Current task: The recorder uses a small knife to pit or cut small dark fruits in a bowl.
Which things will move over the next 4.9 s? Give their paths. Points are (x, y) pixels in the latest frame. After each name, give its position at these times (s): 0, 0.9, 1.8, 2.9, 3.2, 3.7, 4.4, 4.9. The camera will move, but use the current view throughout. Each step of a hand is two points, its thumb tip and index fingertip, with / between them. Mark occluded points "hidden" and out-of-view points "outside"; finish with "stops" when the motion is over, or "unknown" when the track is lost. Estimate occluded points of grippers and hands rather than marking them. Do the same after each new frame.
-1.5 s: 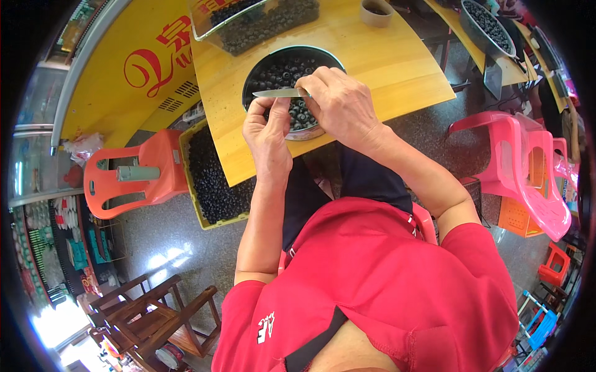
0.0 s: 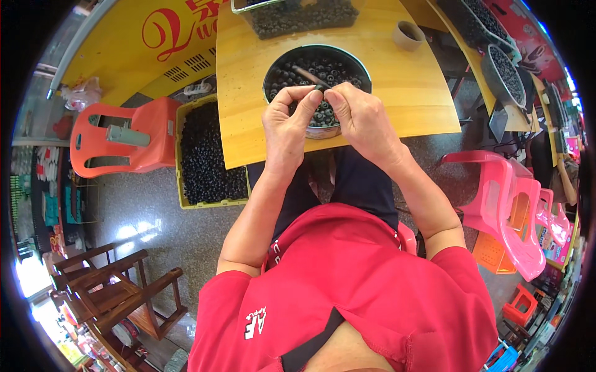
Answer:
small knife with blue handle: (324, 85) (347, 83) (349, 86) (345, 91) (344, 91) (348, 94) (344, 95) (340, 95)
small dark fruit: (319, 89) (322, 93) (324, 97) (323, 104) (323, 103) (323, 106) (316, 105) (309, 102)
left hand: (316, 95)/(315, 92) (319, 101)/(318, 92) (324, 106)/(323, 98) (325, 113)/(321, 103) (325, 112)/(319, 101) (325, 114)/(322, 102) (315, 112)/(315, 102) (300, 107)/(309, 101)
right hand: (330, 97)/(332, 98) (335, 82)/(330, 96) (337, 92)/(332, 106) (331, 97)/(326, 107) (334, 94)/(320, 101) (339, 97)/(327, 110) (334, 99)/(326, 111) (330, 99)/(320, 114)

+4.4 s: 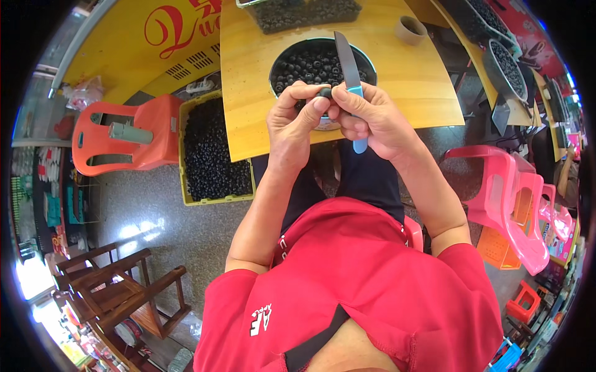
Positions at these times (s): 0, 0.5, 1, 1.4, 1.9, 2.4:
small knife with blue handle: (353, 85) (349, 85) (361, 78) (361, 82) (359, 82) (378, 77)
small dark fruit: (325, 94) (318, 91) (323, 99) (329, 103) (332, 109) (246, 132)
left hand: (324, 102)/(324, 92) (309, 97)/(318, 91) (306, 101)/(323, 106) (308, 103)/(327, 112) (315, 107)/(325, 119) (233, 140)/(245, 129)
right hand: (343, 88)/(335, 101) (339, 88)/(329, 103) (338, 85)/(333, 79) (339, 104)/(324, 93) (340, 106)/(326, 98) (365, 83)/(357, 91)

